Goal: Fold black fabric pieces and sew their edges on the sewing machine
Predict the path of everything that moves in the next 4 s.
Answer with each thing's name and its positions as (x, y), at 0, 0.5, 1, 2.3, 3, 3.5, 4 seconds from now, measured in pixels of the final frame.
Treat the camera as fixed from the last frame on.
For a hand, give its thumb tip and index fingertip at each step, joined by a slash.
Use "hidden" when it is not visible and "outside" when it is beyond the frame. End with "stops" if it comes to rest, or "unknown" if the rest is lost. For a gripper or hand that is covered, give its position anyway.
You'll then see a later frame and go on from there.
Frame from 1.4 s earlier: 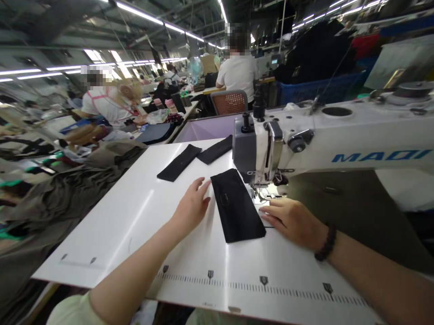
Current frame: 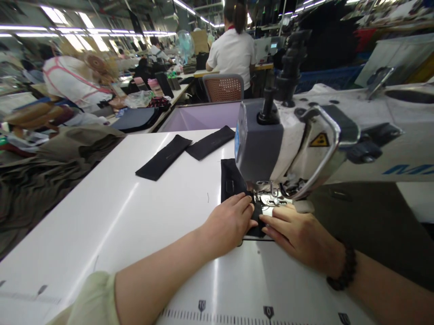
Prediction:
black fabric piece: (239, 193) (238, 190) (235, 180) (214, 208) (215, 214) (214, 197) (213, 189)
left hand: (259, 221)/(253, 210) (254, 223)/(254, 222) (256, 212)/(254, 205) (262, 233)/(252, 222) (253, 240)/(253, 240) (249, 219)/(252, 214) (248, 207)/(253, 200)
right hand: (267, 225)/(262, 221) (267, 227)/(262, 224) (267, 220)/(260, 211) (268, 226)/(263, 224) (265, 241)/(268, 243) (264, 225)/(258, 211) (264, 225)/(259, 210)

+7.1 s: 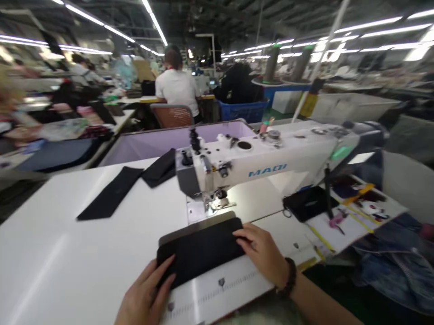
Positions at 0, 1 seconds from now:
left hand: (169, 280)/(171, 262) (165, 261)/(170, 248)
right hand: (240, 239)/(232, 237) (236, 232)/(231, 226)

